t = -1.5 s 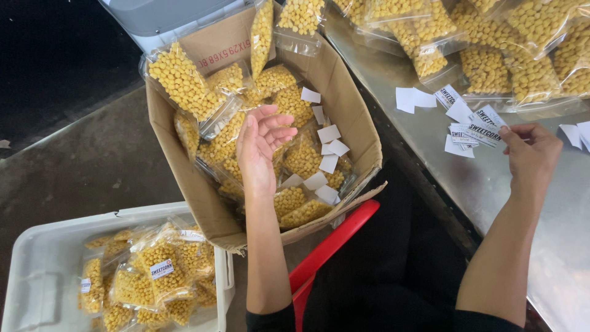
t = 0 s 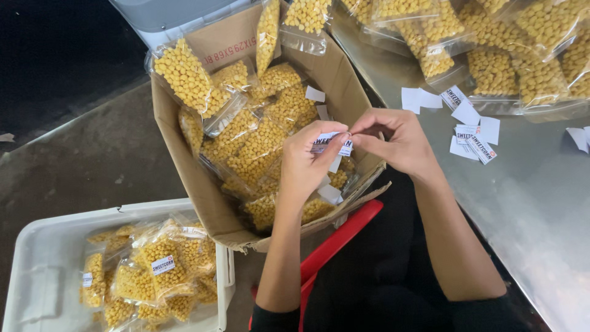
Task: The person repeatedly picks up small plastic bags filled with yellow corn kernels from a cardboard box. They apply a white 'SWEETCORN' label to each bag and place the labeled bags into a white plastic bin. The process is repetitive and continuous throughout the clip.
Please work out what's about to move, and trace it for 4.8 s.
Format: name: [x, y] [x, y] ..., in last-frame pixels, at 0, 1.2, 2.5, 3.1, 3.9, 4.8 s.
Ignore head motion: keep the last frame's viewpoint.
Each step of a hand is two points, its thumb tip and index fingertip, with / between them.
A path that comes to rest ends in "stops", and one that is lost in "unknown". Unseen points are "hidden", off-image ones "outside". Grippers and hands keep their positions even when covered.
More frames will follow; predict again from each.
clear bag of corn kernels: [184, 77] [184, 77] [184, 77] [265, 114] [269, 134] [312, 119]
white SWEETCORN label: [332, 144] [282, 143] [194, 101] [232, 112] [304, 132] [392, 2]
left hand: [345, 137]/[343, 128] [268, 129]/[266, 119] [129, 163]/[140, 151] [261, 133]/[242, 105] [245, 122]/[254, 119] [310, 133]/[300, 106]
right hand: [355, 139]/[353, 134] [288, 132]/[287, 127] [237, 118]/[205, 99] [209, 35]/[205, 17] [311, 165]/[309, 165] [350, 75]/[407, 35]

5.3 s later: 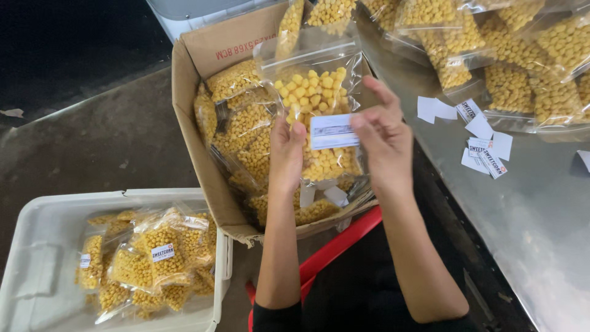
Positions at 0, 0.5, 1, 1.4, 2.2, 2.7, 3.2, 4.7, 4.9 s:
clear bag of corn kernels: [315, 115] [315, 116] [304, 116] [150, 221] [185, 224] stops
clear bag of corn kernels: [247, 124] [247, 124] [247, 124] [247, 124] [247, 124] [247, 124] [247, 124] [249, 110] [265, 117]
white SWEETCORN label: [334, 131] [325, 130] [305, 130] [144, 224] [184, 214] stops
white SWEETCORN label: [492, 163] [492, 163] [492, 163] [492, 163] [375, 155] [365, 156] [359, 143] [272, 74] [246, 45]
left hand: [300, 123]/[300, 103] [320, 126]/[306, 106] [293, 128]/[282, 109] [170, 159]/[193, 124] [392, 153]/[394, 141] [382, 154]/[382, 148] [367, 141]/[372, 131] [227, 116]/[230, 110] [237, 115]/[261, 124]
right hand: [357, 120]/[356, 125] [334, 122]/[340, 124] [368, 122]/[376, 116] [497, 173]/[512, 167] [398, 154]/[398, 151] [388, 158]/[390, 154] [379, 139]/[377, 134] [281, 115]/[282, 82] [272, 102]/[267, 60]

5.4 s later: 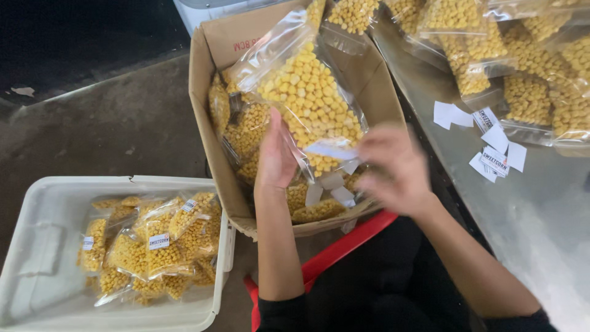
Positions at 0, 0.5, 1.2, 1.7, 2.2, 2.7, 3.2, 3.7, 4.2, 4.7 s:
clear bag of corn kernels: [306, 101] [327, 115] [251, 136] [183, 247] [148, 304] stops
white SWEETCORN label: [332, 150] [334, 130] [243, 154] hidden hidden hidden hidden hidden hidden hidden
white SWEETCORN label: [495, 160] [495, 160] [495, 160] [498, 154] [382, 134] [366, 142] [369, 147] [368, 140] [331, 134] [261, 48]
left hand: [274, 111]/[298, 99] [312, 125]/[312, 106] [235, 131]/[249, 110] [249, 113]/[297, 93] [378, 137]/[392, 120] [378, 138]/[379, 131] [382, 142]/[380, 137] [375, 139]/[382, 127] [336, 124]/[335, 118] [171, 137]/[173, 131]
right hand: [354, 175]/[356, 156] [351, 121]/[354, 126] [429, 118]/[440, 113] [499, 166]/[506, 162] [403, 157]/[401, 150] [389, 139]/[390, 135] [388, 147]/[392, 141] [384, 136]/[378, 136] [354, 123]/[353, 117] [280, 83]/[280, 63]

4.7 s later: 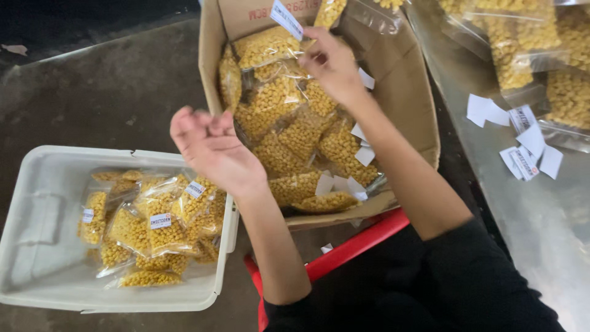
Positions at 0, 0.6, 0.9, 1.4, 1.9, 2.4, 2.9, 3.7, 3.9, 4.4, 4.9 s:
clear bag of corn kernels: [272, 103] [265, 107] [285, 105] [344, 112] [396, 112] [393, 112] [399, 108] [391, 108] [389, 109] [169, 189] [178, 204]
white SWEETCORN label: [287, 19] [267, 18] [262, 6] [289, 40] [318, 75] [480, 44] [547, 42] [393, 119] [392, 121] [172, 172] [176, 195]
left hand: [187, 122]/[190, 114] [173, 136]/[182, 130] [198, 119]/[212, 104] [296, 95]/[341, 76] [336, 123]/[383, 93] [392, 127]/[393, 96] [385, 114]/[396, 112] [392, 116]/[399, 102] [393, 118]/[395, 105] [244, 111]/[264, 104] [323, 100]/[362, 95]
right hand: [305, 63]/[307, 39] [283, 82]/[282, 36] [288, 79]/[285, 23] [363, 187]/[364, 114] [343, 153]/[366, 69] [444, 120]/[494, 72] [467, 116]/[535, 78] [438, 121]/[438, 126] [435, 119]/[452, 128] [540, 162]/[553, 157] [530, 171]/[544, 164]

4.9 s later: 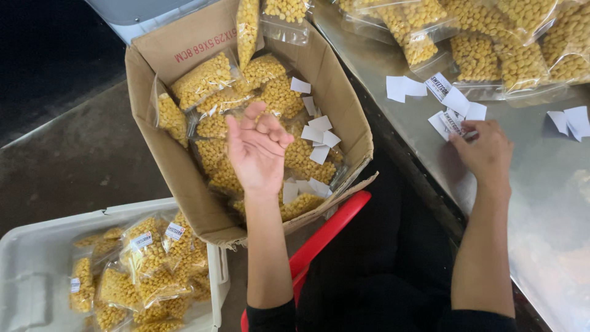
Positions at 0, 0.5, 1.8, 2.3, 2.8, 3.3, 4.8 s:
white SWEETCORN label: [455, 123] hidden [317, 145] [321, 145] [253, 136] [228, 130] [280, 115]
left hand: [227, 122]/[257, 109] [309, 117]/[335, 114] [333, 137]/[333, 130] [323, 137]/[326, 127] [258, 124]/[251, 113] [160, 142]/[163, 132] [262, 117]/[264, 97]
right hand: [454, 137]/[464, 128] [428, 119]/[426, 114] [343, 137]/[346, 130] [338, 130]/[333, 130] [280, 125]/[279, 120] [269, 132]/[243, 124] [302, 104]/[302, 109]

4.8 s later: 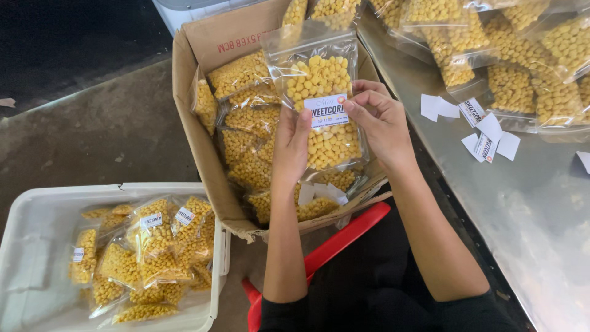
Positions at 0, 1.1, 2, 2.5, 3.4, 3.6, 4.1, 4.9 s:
clear bag of corn kernels: [320, 103] [177, 234] stops
white SWEETCORN label: [326, 111] [183, 221] stops
white SWEETCORN label: [486, 147] [490, 140] [395, 154] [385, 152] [383, 156] [384, 157] [387, 156] [382, 159]
left hand: [305, 111]/[306, 92] [131, 200]/[145, 141] [399, 152]/[403, 136] [394, 145]/[388, 144] [396, 156]/[398, 149] [398, 157]/[400, 148] [403, 157]/[407, 145] [379, 142]/[381, 136]
right hand: [346, 103]/[344, 109] [484, 151]/[502, 155] [411, 154]/[413, 150] [403, 142]/[410, 140] [411, 158]/[414, 154] [412, 158]/[415, 153] [411, 158]/[409, 155] [549, 180]/[551, 175]

